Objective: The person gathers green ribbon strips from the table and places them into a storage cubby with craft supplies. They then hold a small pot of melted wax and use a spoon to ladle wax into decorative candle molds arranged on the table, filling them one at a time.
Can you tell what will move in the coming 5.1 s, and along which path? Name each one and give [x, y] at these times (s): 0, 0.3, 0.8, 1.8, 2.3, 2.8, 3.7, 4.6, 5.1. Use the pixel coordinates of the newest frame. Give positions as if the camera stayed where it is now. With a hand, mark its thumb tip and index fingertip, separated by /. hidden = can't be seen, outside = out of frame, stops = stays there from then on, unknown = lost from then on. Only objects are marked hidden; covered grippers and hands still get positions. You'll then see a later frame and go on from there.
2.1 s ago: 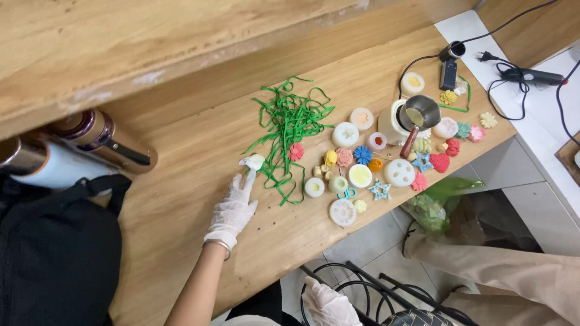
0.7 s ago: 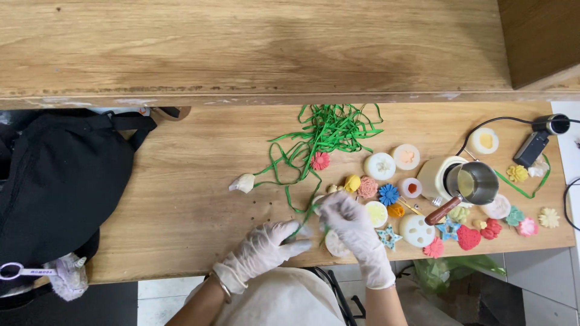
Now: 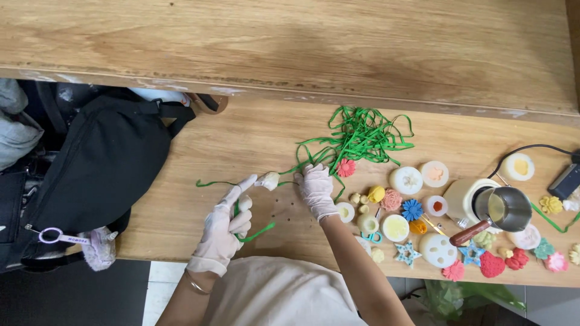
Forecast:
bunch of green ribbon strips: [239, 217] [251, 182] [270, 218] [276, 205] [278, 194] [237, 199] [250, 194] [276, 200] [265, 200]
left hand: [234, 188]/[253, 182] [263, 185]/[279, 185] [276, 194]/[296, 202] [269, 191]/[281, 187] [274, 197]/[290, 212] [243, 179]/[261, 181] [247, 173]/[258, 183] [275, 186]/[293, 192] [256, 174]/[270, 181]
right hand: [297, 175]/[308, 172] [312, 176]/[310, 177] [269, 248]/[267, 244] [289, 209]/[286, 214] [329, 144]/[322, 147] [295, 199]/[305, 191] [276, 239]/[278, 237] [298, 196]/[305, 200] [278, 253]/[284, 247]

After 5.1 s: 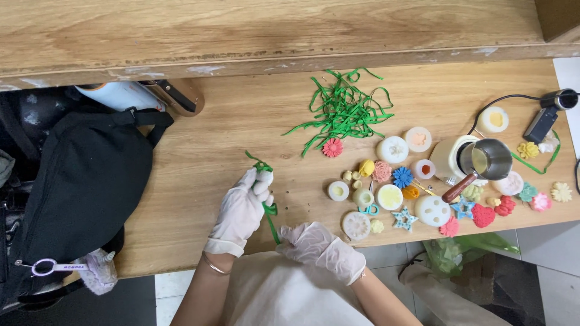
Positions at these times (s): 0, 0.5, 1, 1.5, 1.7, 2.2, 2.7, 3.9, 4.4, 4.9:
bunch of green ribbon strips: [266, 195] [246, 203] [275, 192] [249, 199] [253, 203] [270, 213] [283, 192] [269, 192] [299, 197] [276, 193]
left hand: [251, 171]/[266, 175] [239, 185]/[258, 187] [265, 170]/[283, 174] [231, 170]/[252, 192] [220, 172]/[255, 196] [260, 190]/[280, 199] [275, 169]/[278, 181] [268, 178]/[278, 181] [303, 180]/[318, 185] [275, 169]/[292, 178]
right hand: [284, 246]/[289, 238] [298, 150]/[312, 147] [283, 233]/[286, 232] [292, 204]/[296, 198] [314, 150]/[316, 145] [320, 146]/[319, 141] [295, 240]/[291, 242] [342, 101]/[343, 95] [353, 136]/[350, 127] [321, 255]/[317, 246]

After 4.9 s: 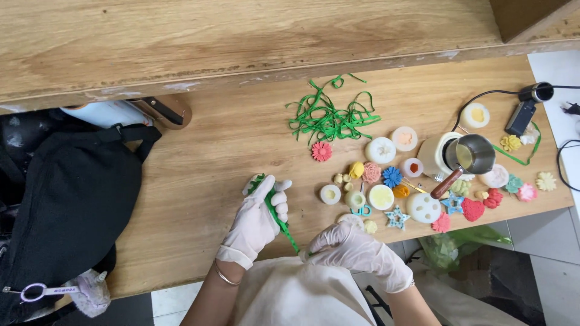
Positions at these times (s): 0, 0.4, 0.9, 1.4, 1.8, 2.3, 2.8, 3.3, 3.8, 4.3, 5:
bunch of green ribbon strips: [271, 203] [265, 202] [255, 201] [258, 200] [282, 202] [285, 204] [277, 211] [288, 222] [280, 207] [273, 206] [283, 218]
left hand: [269, 179]/[286, 187] [264, 181]/[273, 191] [255, 182]/[268, 191] [260, 182]/[272, 183] [280, 185]/[301, 200] [287, 193]/[299, 195] [276, 191]/[290, 196] [279, 193]/[310, 205] [275, 189]/[296, 188] [268, 188]/[283, 187] [281, 197]/[305, 205]
right hand: [318, 262]/[313, 254] [323, 246]/[319, 242] [310, 136]/[313, 124] [338, 102]/[339, 94] [368, 108]/[371, 107] [327, 235]/[326, 223] [363, 189]/[354, 185] [320, 230]/[323, 223] [302, 253]/[296, 243] [329, 201]/[328, 191] [326, 166]/[314, 169]

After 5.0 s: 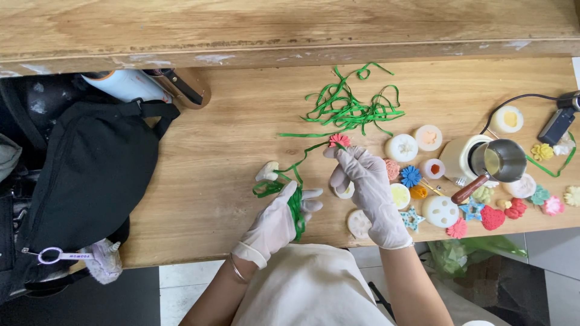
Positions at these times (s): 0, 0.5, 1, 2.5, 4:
bunch of green ribbon strips: [294, 205] [283, 186] [258, 183] [276, 198] [286, 197]
left hand: [292, 183]/[317, 193] [282, 165]/[293, 174] [267, 185]/[277, 174] [260, 167]/[272, 176] [277, 175]/[299, 178]
right hand: [341, 153]/[329, 157] [329, 260]/[322, 252] [330, 145]/[332, 140] [319, 251]/[314, 251] [301, 226]/[305, 222]

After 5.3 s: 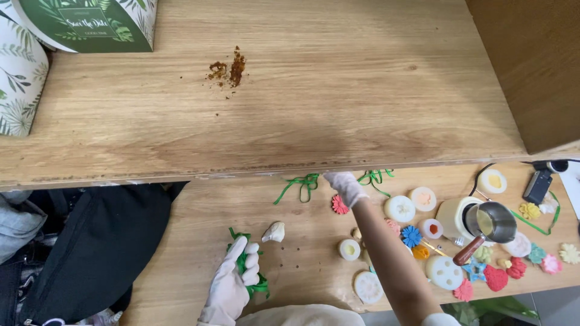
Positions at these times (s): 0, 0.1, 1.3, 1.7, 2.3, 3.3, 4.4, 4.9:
bunch of green ribbon strips: [246, 263] [252, 263] [231, 269] [232, 280] [275, 266] [266, 270] [313, 268] [328, 271]
left hand: [238, 243]/[252, 247] [248, 240]/[264, 245] [212, 245]/[208, 266] [214, 248]/[217, 264] [274, 238]/[296, 255] [257, 245]/[267, 256] [326, 253]/[328, 268] [328, 242]/[329, 258]
right hand: [322, 166]/[321, 161] [343, 164]/[335, 165] [311, 205]/[313, 196] [276, 197]/[274, 192] [359, 181]/[352, 182] [335, 221]/[337, 214] outside [465, 269]/[456, 269]

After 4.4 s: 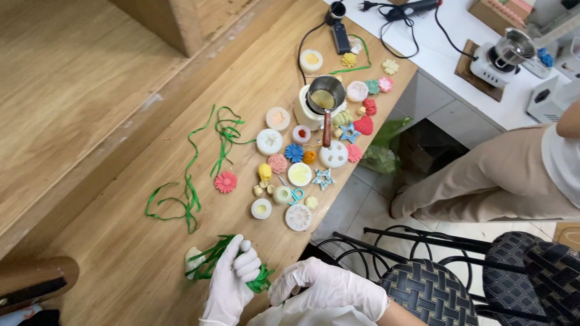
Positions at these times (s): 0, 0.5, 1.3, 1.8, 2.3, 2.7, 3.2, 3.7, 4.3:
small steel pot with wooden handle: [326, 96] [326, 96] [331, 92] [321, 75] [266, 50] [262, 71] stops
bunch of green ribbon strips: [234, 261] [252, 245] [312, 199] [313, 191] [297, 198] [291, 206] [282, 210] [244, 301] [255, 246]
left hand: [234, 239]/[245, 247] [233, 226]/[243, 236] [289, 193]/[301, 197] [290, 184]/[303, 189] [277, 201]/[290, 202] [271, 211]/[286, 211] [259, 209]/[273, 211] [230, 288]/[250, 286] [247, 231]/[262, 228]
right hand: [290, 311]/[285, 299] [343, 133]/[340, 139] [335, 133]/[324, 132] [335, 111]/[325, 114] [302, 58]/[295, 67] [294, 69]/[289, 75] [285, 80]/[280, 77] [211, 167]/[206, 165] [248, 101]/[245, 103]

